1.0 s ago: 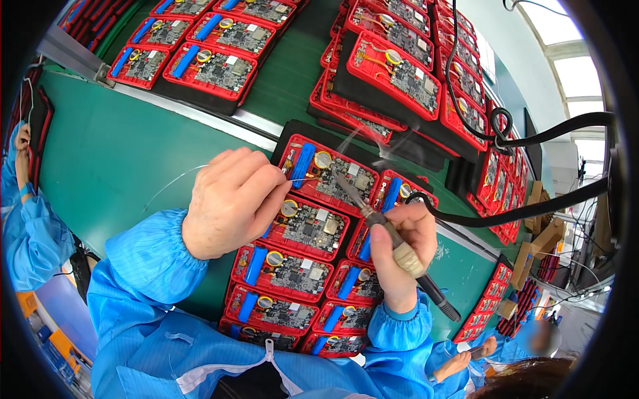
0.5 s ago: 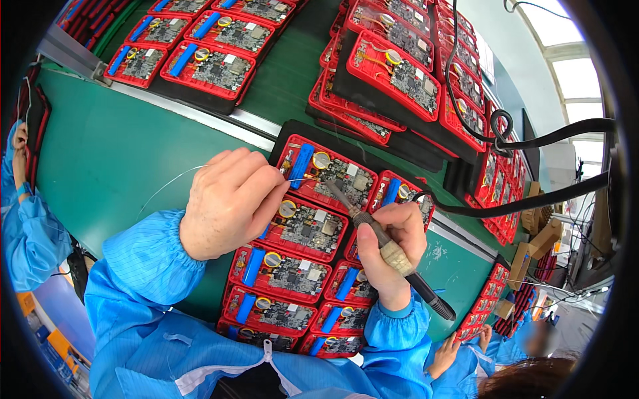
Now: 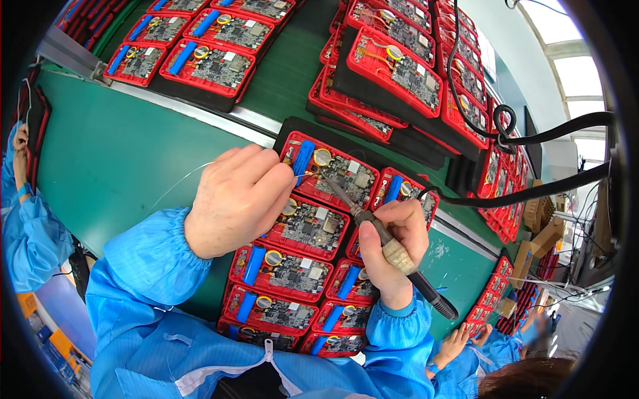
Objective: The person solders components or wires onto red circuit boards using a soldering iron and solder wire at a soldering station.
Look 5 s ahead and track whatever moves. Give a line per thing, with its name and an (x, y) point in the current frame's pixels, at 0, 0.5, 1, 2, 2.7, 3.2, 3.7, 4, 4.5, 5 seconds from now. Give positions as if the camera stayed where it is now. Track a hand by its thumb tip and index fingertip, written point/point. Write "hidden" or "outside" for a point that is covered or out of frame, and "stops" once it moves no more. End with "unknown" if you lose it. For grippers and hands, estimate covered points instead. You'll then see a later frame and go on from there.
soldering iron with beige grip: (391, 248) (398, 276) (374, 291) (366, 288) (366, 288) (366, 290) (364, 287) (381, 303) (355, 333) (347, 326)
thin silver solder wire: (228, 165) (218, 194) (211, 233) hidden (211, 227) (210, 228) (212, 222) (200, 239) (199, 285) (202, 278)
left hand: (285, 180)/(281, 181) (247, 204)/(244, 190) (248, 240)/(243, 235) unknown
right hand: (361, 223)/(381, 219) (364, 259)/(392, 248) (342, 273)/(368, 266) (329, 271)/(353, 263) (334, 271)/(355, 261) (331, 271)/(354, 262) (330, 270)/(352, 261) (350, 288)/(372, 279) (330, 315)/(347, 311) (320, 309)/(338, 303)

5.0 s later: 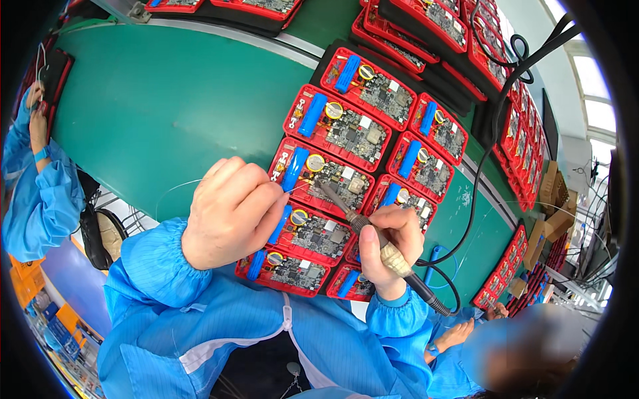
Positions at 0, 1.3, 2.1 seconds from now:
soldering iron with beige grip: (385, 249) (371, 295) (376, 296)
thin silver solder wire: (234, 186) (229, 236) (228, 236)
left hand: (276, 195)/(276, 194) (263, 247)/(260, 247) (260, 243)/(261, 243)
right hand: (358, 228)/(376, 224) (345, 277)/(362, 272) (352, 281)/(368, 273)

